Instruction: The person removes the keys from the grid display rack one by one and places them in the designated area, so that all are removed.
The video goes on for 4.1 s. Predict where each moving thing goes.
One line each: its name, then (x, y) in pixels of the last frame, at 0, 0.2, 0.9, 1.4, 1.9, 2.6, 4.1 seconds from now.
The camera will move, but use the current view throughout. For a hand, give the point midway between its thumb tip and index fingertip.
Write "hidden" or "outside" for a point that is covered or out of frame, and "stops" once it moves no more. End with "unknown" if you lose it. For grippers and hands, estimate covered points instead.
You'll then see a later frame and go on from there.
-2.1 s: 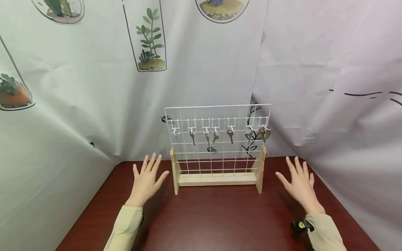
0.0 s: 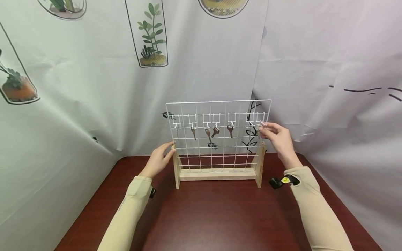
silver key on a ring: (262, 130) (262, 130) (265, 131) (267, 132) (269, 131) (253, 142) (203, 185)
right hand: (260, 126) (260, 126) (264, 127) (267, 127) (269, 126) (249, 136) (199, 180)

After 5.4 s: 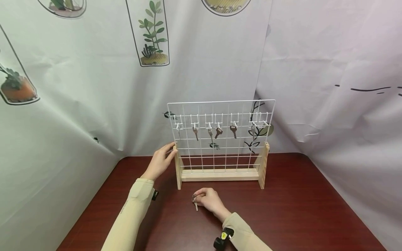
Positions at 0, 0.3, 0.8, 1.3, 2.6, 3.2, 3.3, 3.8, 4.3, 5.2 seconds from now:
right hand: (190, 201) (189, 203) (191, 203) (191, 204) (193, 206) (197, 207) (197, 207) (212, 189) (234, 173) (252, 136)

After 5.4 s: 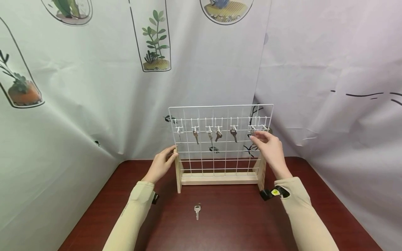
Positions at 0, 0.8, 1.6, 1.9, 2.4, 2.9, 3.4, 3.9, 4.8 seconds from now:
silver key on a ring: (252, 134) (253, 135) (255, 138) (252, 143) (235, 162) (224, 177) (217, 188) (210, 202) (208, 209)
right hand: (251, 134) (251, 132) (255, 132) (250, 139) (231, 158) (220, 173) (214, 186) (207, 201) (204, 208)

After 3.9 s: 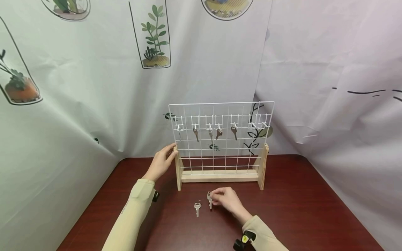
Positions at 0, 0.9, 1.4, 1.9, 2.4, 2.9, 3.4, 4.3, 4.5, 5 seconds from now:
silver key on a ring: (210, 200) (208, 207) stops
right hand: (207, 199) (204, 206) (204, 207) (204, 207) (204, 207) (203, 207) (204, 205) (224, 189) (230, 182) (237, 160)

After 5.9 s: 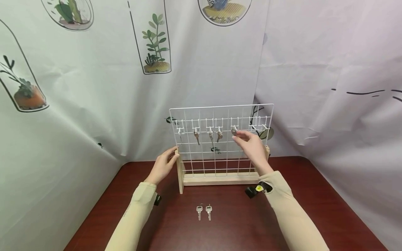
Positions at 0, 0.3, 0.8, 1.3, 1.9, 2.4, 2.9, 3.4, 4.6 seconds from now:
silver key on a ring: (234, 133) (234, 135) (236, 136) (236, 137) (235, 143) (232, 159) (229, 170) (229, 179) (226, 196)
right hand: (232, 135) (232, 132) (233, 133) (234, 133) (232, 139) (229, 156) (227, 168) (225, 175) (223, 193)

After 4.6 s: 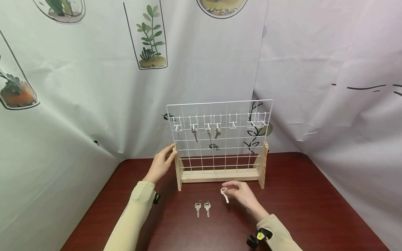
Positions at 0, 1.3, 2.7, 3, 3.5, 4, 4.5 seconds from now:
silver key on a ring: (225, 194) (218, 205) stops
right hand: (221, 191) (214, 205) (222, 190) (224, 170) (221, 144) (215, 134) (214, 131)

